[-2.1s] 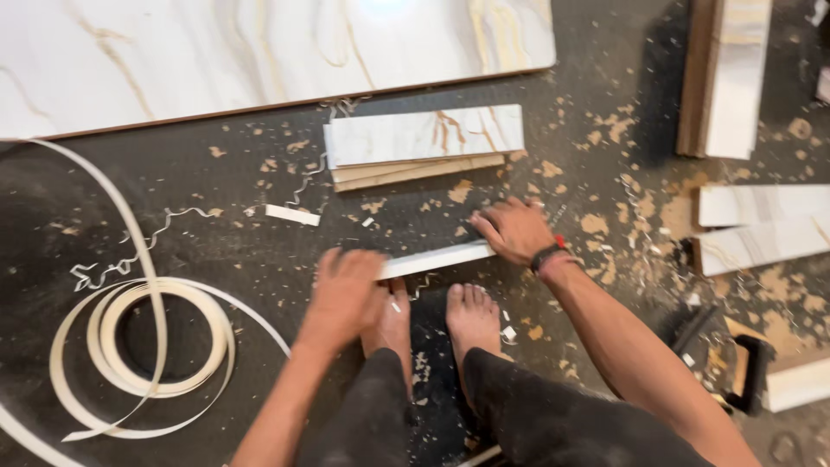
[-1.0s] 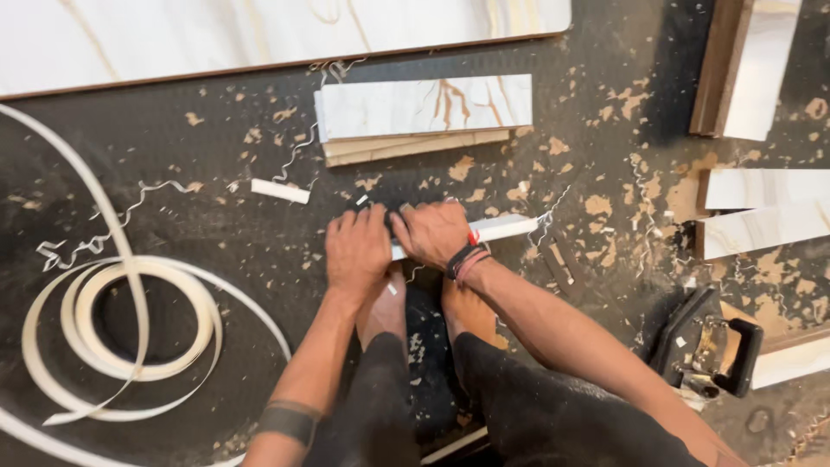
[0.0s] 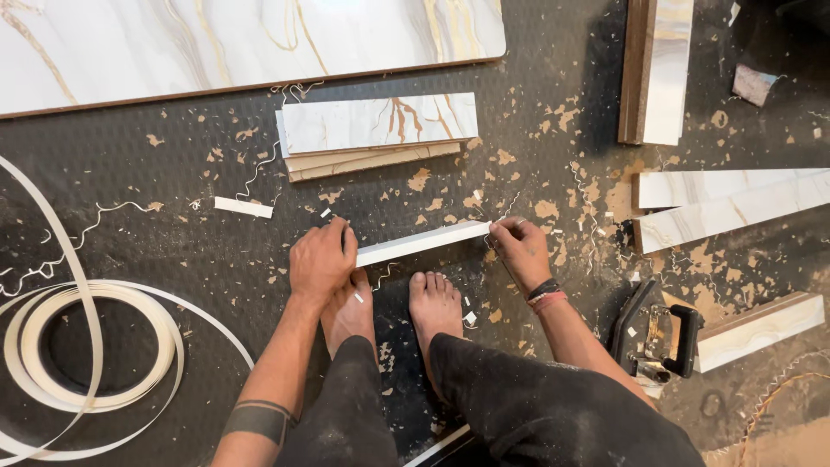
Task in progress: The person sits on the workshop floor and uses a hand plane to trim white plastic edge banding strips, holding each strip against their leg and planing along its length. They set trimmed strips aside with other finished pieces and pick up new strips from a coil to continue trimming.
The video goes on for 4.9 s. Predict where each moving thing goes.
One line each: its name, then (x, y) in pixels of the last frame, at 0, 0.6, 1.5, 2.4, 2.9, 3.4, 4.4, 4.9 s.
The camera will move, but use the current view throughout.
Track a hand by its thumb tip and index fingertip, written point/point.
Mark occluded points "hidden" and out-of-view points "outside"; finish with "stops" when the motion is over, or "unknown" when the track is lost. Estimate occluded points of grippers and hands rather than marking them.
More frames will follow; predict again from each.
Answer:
white marble-pattern plank with faint veins: (409, 244) (407, 242) (408, 261) (356, 220) (375, 252) (386, 259) (392, 265) (397, 263)
flat dark metal plane blade: (514, 265) (514, 265) (514, 265) (507, 256) (493, 263) (488, 259) (494, 266) (525, 253)
left hand: (350, 229)/(343, 231) (347, 228)/(342, 230) (379, 276)/(362, 244) (346, 248)/(353, 236) (275, 260)/(286, 249) (319, 270)/(299, 224) (327, 281)/(307, 230) (336, 275)/(317, 222)
right hand: (486, 215)/(485, 217) (519, 213)/(515, 212) (546, 211)/(540, 199) (498, 262)/(524, 242) (503, 243)/(496, 232) (487, 249)/(478, 233) (487, 255)/(478, 246) (484, 253)/(475, 249)

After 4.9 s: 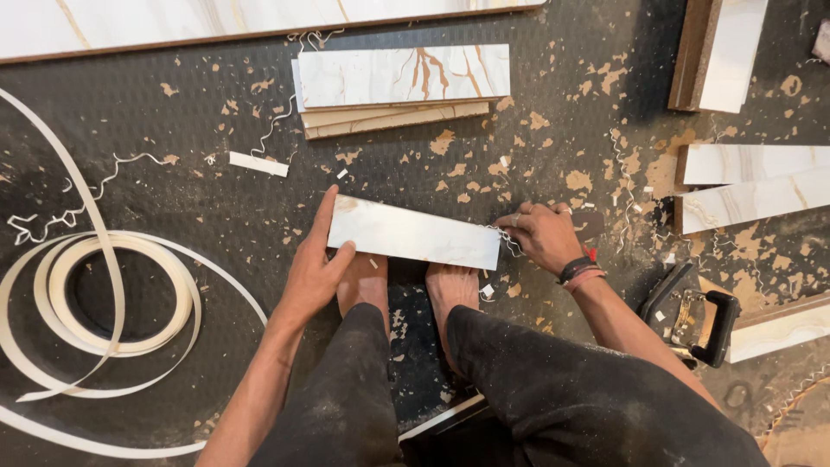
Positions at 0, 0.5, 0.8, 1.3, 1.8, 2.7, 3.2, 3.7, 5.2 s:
white marble-pattern plank with faint veins: (414, 233) (420, 230) (429, 235) (435, 248) (449, 258) (659, 123) (788, 8) stops
flat dark metal plane blade: (551, 230) (465, 190) (426, 164) (454, 216) (494, 188) (538, 241) stops
left hand: (351, 243)/(332, 187) (374, 235)/(358, 170) (373, 243)/(357, 177) (396, 256)/(380, 191) (394, 262)/(374, 200) (354, 273)/(349, 240) (360, 288)/(366, 261) (287, 304)/(294, 286) (324, 309)/(339, 281)
right hand: (507, 228)/(497, 223) (426, 188)/(400, 185) (417, 143)/(411, 134) (425, 207)/(415, 195) (496, 180)/(503, 170) (602, 216)/(613, 205) (609, 150)/(630, 148) (457, 257)/(460, 252) (461, 147)/(461, 94)

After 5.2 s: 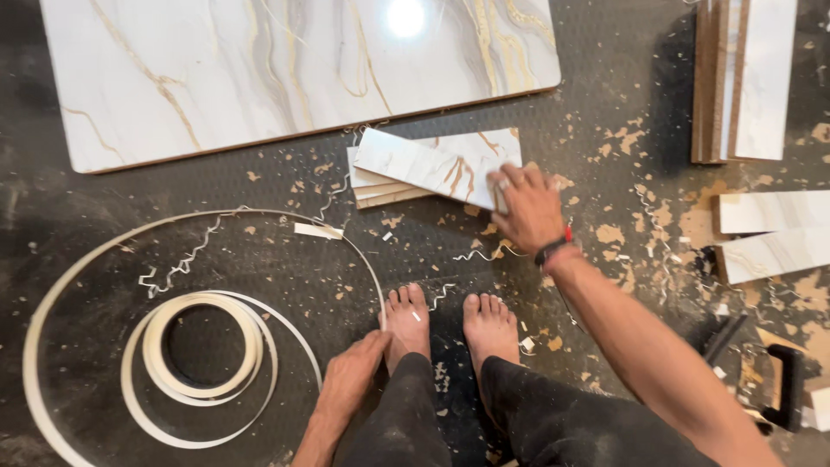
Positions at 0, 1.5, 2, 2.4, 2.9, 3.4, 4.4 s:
white marble-pattern plank with bold brown veins: (434, 170) (444, 268) (441, 269) (438, 270) (438, 269) (448, 267) (426, 273)
black clothes iron: (755, 374) (755, 374) (755, 374) (755, 374) (755, 374) (755, 374) (552, 254)
left hand: (372, 367)/(385, 340) (455, 328)/(445, 314) (382, 285)/(384, 264) (385, 289)/(383, 266) (459, 277)/(469, 265) (465, 276)/(469, 269) (466, 271)/(473, 267)
right hand: (492, 215)/(489, 170) (490, 311)/(488, 287) (519, 263)/(518, 248) (519, 260)/(515, 247) (515, 257)/(510, 243) (721, 298)/(755, 286) (553, 220)/(577, 229)

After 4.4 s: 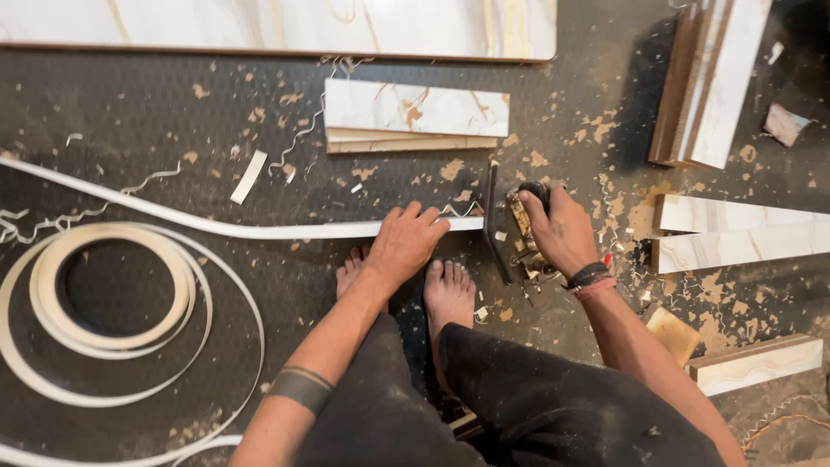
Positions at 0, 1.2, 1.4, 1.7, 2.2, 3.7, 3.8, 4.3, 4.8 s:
white marble-pattern plank with bold brown veins: (393, 231) (387, 232) (389, 232) (395, 232) (412, 229) (412, 229) (412, 229) (399, 229) (405, 228)
black clothes iron: (521, 227) (517, 228) (516, 224) (427, 230) (345, 237) (337, 235) (336, 233) (393, 224) (529, 230)
left hand: (432, 235)/(440, 232) (344, 245)/(345, 236) (346, 244)/(344, 239) (348, 242)/(342, 240) (310, 226)/(305, 224) (275, 316)/(270, 305) (276, 318)/(262, 290) (314, 257)/(309, 232) (335, 243)/(333, 231)
right hand: (525, 194)/(543, 207) (527, 191)/(530, 188) (530, 192)/(534, 195) (430, 203)/(440, 208) (342, 209)/(358, 202) (329, 209)/(350, 210) (329, 210)/(348, 207) (390, 208)/(407, 203) (544, 200)/(550, 211)

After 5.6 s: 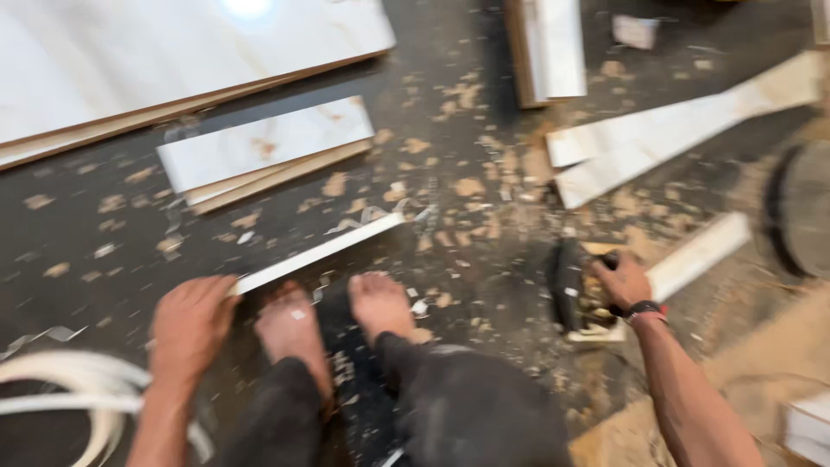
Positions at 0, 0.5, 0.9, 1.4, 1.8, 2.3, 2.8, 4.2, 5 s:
white marble-pattern plank with bold brown veins: (309, 257) (305, 254) (301, 252) (316, 239) (296, 254) (311, 251) stops
left hand: (239, 298)/(235, 278) (275, 238)/(269, 225) (260, 237)/(251, 245) (253, 230)/(237, 216) (249, 238)/(234, 228) (322, 260)/(321, 220) (246, 293)/(235, 255) (240, 296)/(235, 267) (299, 264)/(302, 245)
right hand: (587, 254)/(602, 246) (246, 236)/(264, 229) (323, 202)/(350, 204) (232, 248)/(246, 245) (290, 212)/(311, 215) (324, 184)/(343, 206) (377, 135)/(360, 162) (400, 216)/(400, 219) (442, 205)/(443, 209)

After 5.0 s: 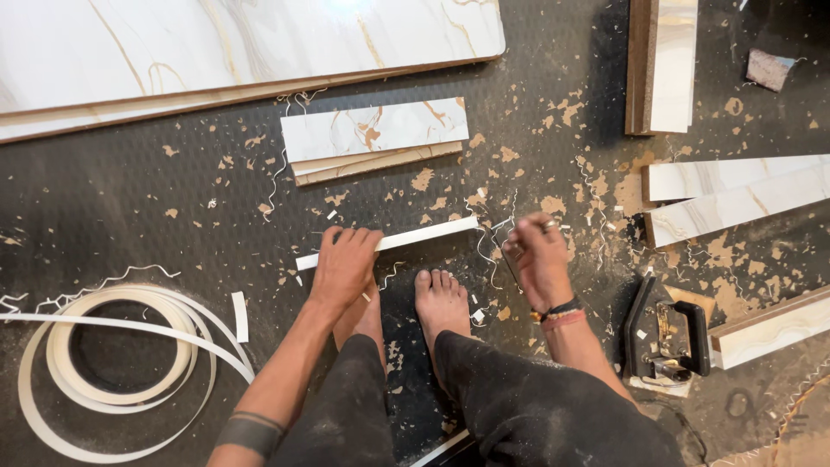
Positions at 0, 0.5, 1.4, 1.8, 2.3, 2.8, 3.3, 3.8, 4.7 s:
white marble-pattern plank with bold brown veins: (389, 243) (399, 241) (393, 266) (397, 266) (394, 261) (394, 262) (394, 263) (391, 268) (403, 282)
flat dark metal plane blade: (520, 264) (520, 264) (520, 264) (520, 264) (509, 257) (494, 257) (489, 254) (522, 243) (394, 208)
left hand: (373, 251)/(380, 233) (390, 281)/(374, 233) (383, 300)/(352, 214) (342, 261)/(315, 231) (330, 264)/(309, 235) (328, 261)/(310, 233) (327, 265)/(310, 239) (321, 271)/(303, 247) (357, 278)/(327, 240)
right hand: (524, 220)/(524, 223) (467, 244)/(459, 233) (404, 317)/(398, 237) (457, 266)/(461, 228) (501, 245)/(510, 218) (490, 241)/(486, 232) (484, 237)/(482, 232) (470, 235)/(467, 231) (345, 238)/(330, 228)

